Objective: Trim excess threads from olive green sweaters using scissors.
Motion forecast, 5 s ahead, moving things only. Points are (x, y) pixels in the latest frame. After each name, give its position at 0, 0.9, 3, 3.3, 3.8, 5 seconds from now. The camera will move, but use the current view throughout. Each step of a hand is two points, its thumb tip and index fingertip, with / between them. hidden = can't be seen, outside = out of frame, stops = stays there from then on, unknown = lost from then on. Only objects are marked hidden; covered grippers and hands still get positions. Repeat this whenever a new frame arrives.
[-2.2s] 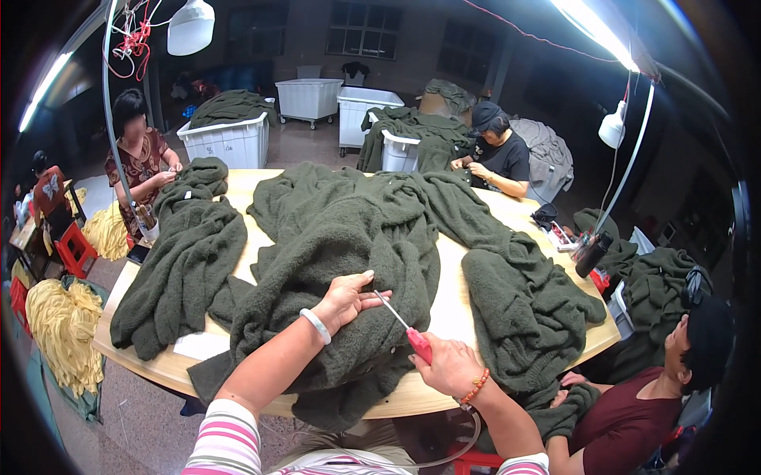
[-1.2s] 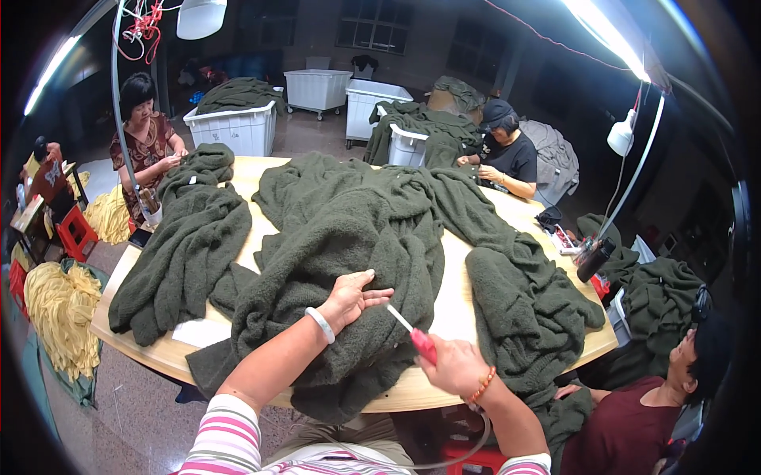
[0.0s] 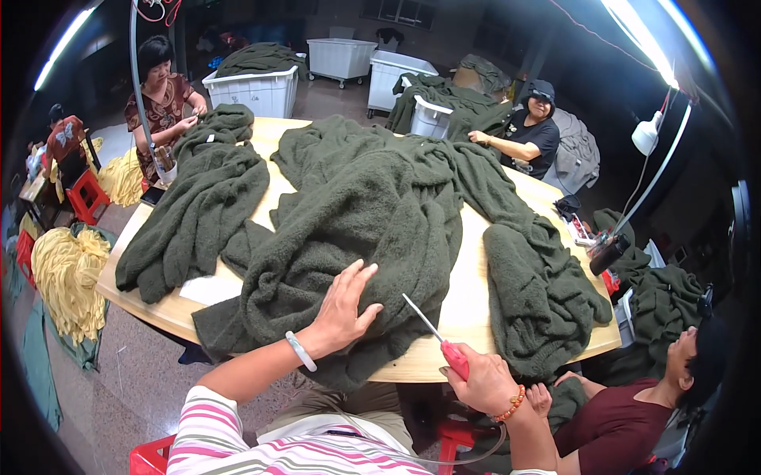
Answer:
red air blow gun with long metal nozzle: (454, 357) (464, 345) (457, 360) (439, 357) (456, 362) (422, 360)
olive green buttoned sweater: (351, 237) (269, 180) (208, 215) stops
olive green buttoned sweater: hidden (408, 215) (362, 231) (369, 228) (365, 228) (355, 234)
left hand: (377, 306)/(373, 268) (143, 78)/(148, 71) (385, 312)/(383, 307) (379, 290)/(378, 285) (391, 295)/(393, 289) (377, 287)/(384, 285)
right hand: (443, 373)/(450, 352) (452, 360)/(457, 341) (445, 367)/(450, 351) (432, 366)/(436, 349) (444, 369)/(450, 353) (413, 371)/(419, 356)

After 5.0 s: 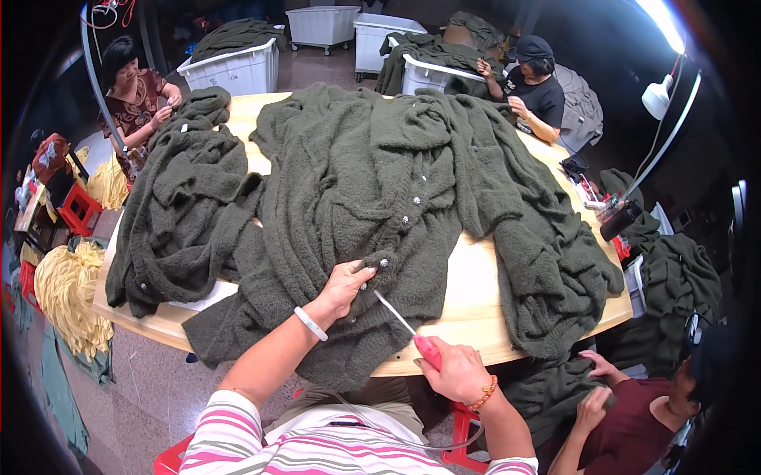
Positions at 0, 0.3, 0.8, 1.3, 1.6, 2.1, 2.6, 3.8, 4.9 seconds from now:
red air blow gun with long metal nozzle: (428, 350) (437, 348) (427, 362) (427, 357) (432, 356) (431, 359) (428, 366) (446, 356) (426, 335)
left hand: (375, 269)/(382, 266) (373, 295)/(375, 279) (363, 295)/(366, 301) (367, 317)/(363, 306) (359, 326)/(356, 305) (360, 297)/(359, 301) (333, 328)/(336, 320) (360, 259)/(374, 262) (361, 261)/(372, 261)
right hand: (419, 363)/(425, 345) (427, 360)/(432, 342) (421, 375)/(425, 357) (421, 370)/(425, 352) (423, 368)/(430, 350) (423, 374)/(430, 358) (419, 379)/(425, 361) (432, 368)/(437, 348) (414, 349)/(415, 325)

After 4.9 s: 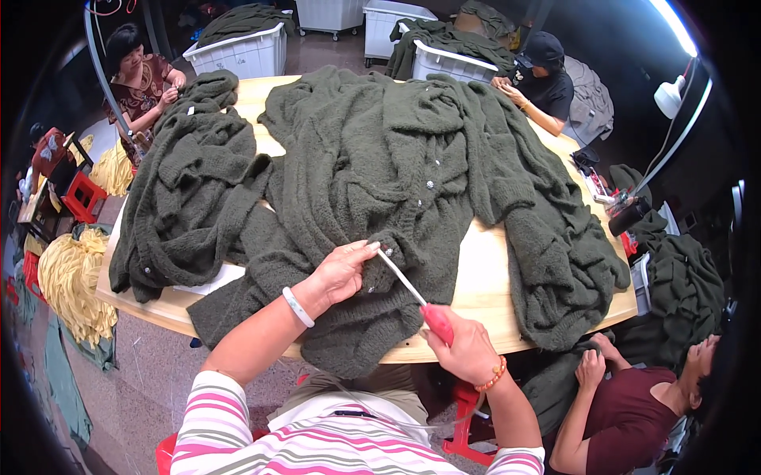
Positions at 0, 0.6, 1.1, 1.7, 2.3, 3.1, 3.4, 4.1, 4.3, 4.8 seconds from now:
red air blow gun with long metal nozzle: (438, 322) (410, 267) (427, 279) (432, 352) (412, 360) (447, 353) (443, 353) (468, 332) (460, 326) (461, 314)
olive green buttoned sweater: (360, 190) (358, 195) (355, 195) (349, 188) (356, 192) (356, 192) (358, 190) (347, 184) (281, 175) (336, 159)
left hand: (373, 244)/(384, 245) (339, 306)/(342, 284) (330, 295)/(341, 294) (339, 284)/(339, 275) (328, 278)/(332, 274) (371, 301)/(374, 273) (364, 287)/(372, 283) (241, 267)/(216, 233) (100, 294)/(68, 265) (268, 205)/(267, 184)
right hand: (424, 336)/(427, 311) (394, 281)/(397, 271) (410, 293)/(410, 275) (425, 370)/(422, 344) (413, 375)/(411, 351) (439, 366)/(441, 344) (436, 366)/(437, 343) (452, 343)/(457, 323) (449, 337)/(454, 317) (448, 326)/(452, 309)

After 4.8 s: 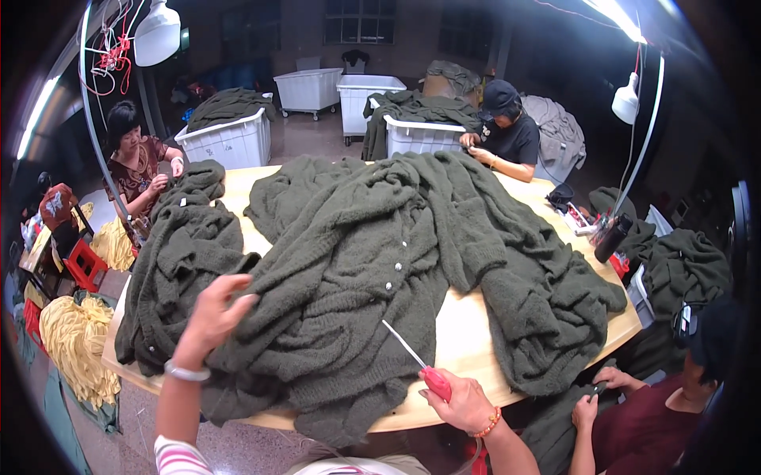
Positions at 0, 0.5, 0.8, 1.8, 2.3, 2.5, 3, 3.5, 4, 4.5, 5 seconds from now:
red air blow gun with long metal nozzle: (436, 381) (458, 374) (455, 374) (452, 371) (435, 372) (437, 377) (435, 377) (430, 376) (425, 374) (434, 372) (412, 368)
olive green buttoned sweater: (303, 255) (328, 219) (301, 232) (296, 275) (275, 273) (272, 277) (275, 275) (271, 288) (279, 283) (286, 268) (289, 274)
left hand: (248, 300)/(246, 282) (327, 217)/(323, 206) (231, 254)/(243, 240) (275, 277)/(288, 262) (287, 329)/(267, 296) (295, 326)/(284, 301) (242, 293)/(255, 287) (268, 342)/(280, 334) (254, 334)/(249, 315) (329, 302)/(320, 285) (304, 293)/(306, 287)
right hand: (425, 393)/(427, 377) (447, 383)/(449, 367) (442, 383)/(445, 369) (438, 383)/(438, 364) (420, 384)/(422, 369) (423, 387)/(422, 370) (421, 389)/(421, 373) (418, 386)/(416, 365) (413, 387)/(414, 371) (422, 384)/(421, 365) (403, 381)/(405, 363)

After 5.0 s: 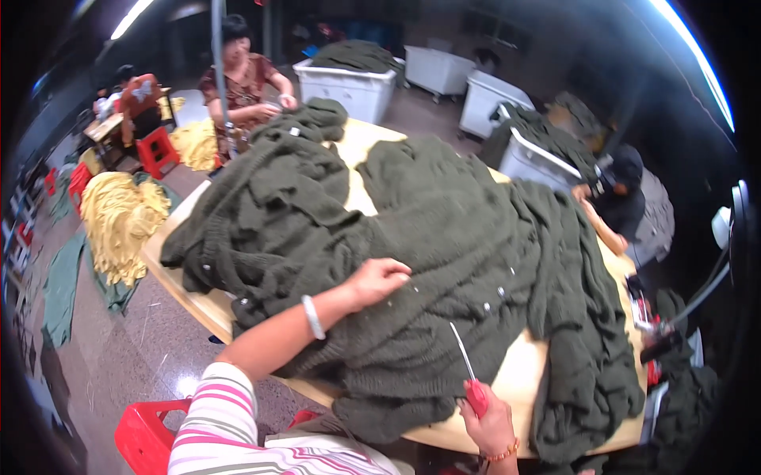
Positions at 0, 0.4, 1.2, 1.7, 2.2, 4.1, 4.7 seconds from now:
red air blow gun with long metal nozzle: (477, 397) (464, 379) (455, 373) (448, 366) (449, 368) (426, 395) (445, 394)
olive green buttoned sweater: (404, 255) (411, 260) (413, 252) (416, 253) (419, 251) (412, 264) (409, 268)
left hand: (412, 282)/(413, 275) (426, 306)/(421, 291) (422, 298)/(423, 296) (418, 297)/(415, 299) (418, 305)/(411, 306) (394, 326)/(392, 325) (384, 318)/(379, 329)
right hand: (463, 405)/(472, 390) (451, 388)/(461, 369) (444, 380)/(457, 365) (440, 379)/(450, 363) (440, 379)/(450, 362) (420, 407)/(429, 389) (432, 403)/(442, 383)

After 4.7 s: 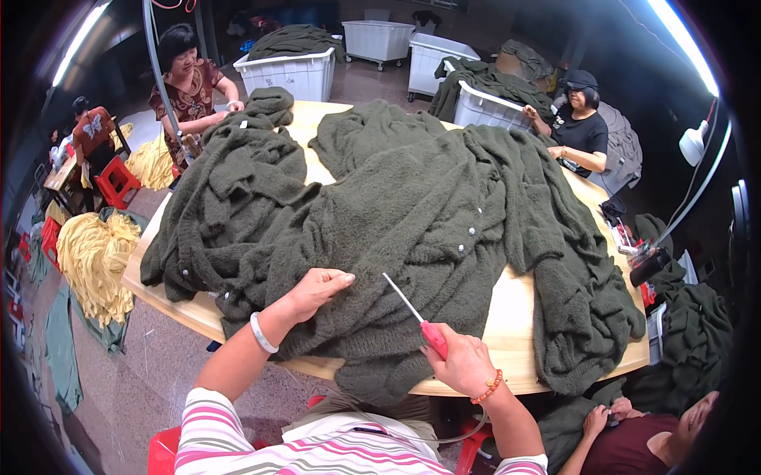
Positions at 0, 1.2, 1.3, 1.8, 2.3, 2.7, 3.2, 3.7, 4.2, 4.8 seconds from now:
red air blow gun with long metal nozzle: (434, 338) (410, 372) (411, 368) (438, 348) (444, 350) (449, 341) (443, 350) (458, 344) (469, 342) (466, 332)
olive green buttoned sweater: (366, 223) (364, 229) (366, 229) (366, 224) (369, 221) (364, 220) (371, 220) (363, 223) (321, 235) (278, 234)
left hand: (354, 278)/(353, 290) (344, 307)/(344, 307) (342, 306)/(343, 307) (372, 273)/(371, 269) (390, 270)/(381, 276) (384, 276)/(376, 282) (383, 275)/(373, 285) (354, 282)/(349, 276) (273, 201)/(272, 189) (256, 206)/(244, 168)
right hand: (424, 350)/(428, 328) (410, 382)/(410, 362) (408, 383)/(411, 362) (429, 359)/(435, 337) (434, 364)/(441, 343) (439, 355)/(444, 333) (433, 362)/(438, 340) (446, 356)/(452, 336) (456, 352)/(462, 334) (454, 340)/(459, 322)

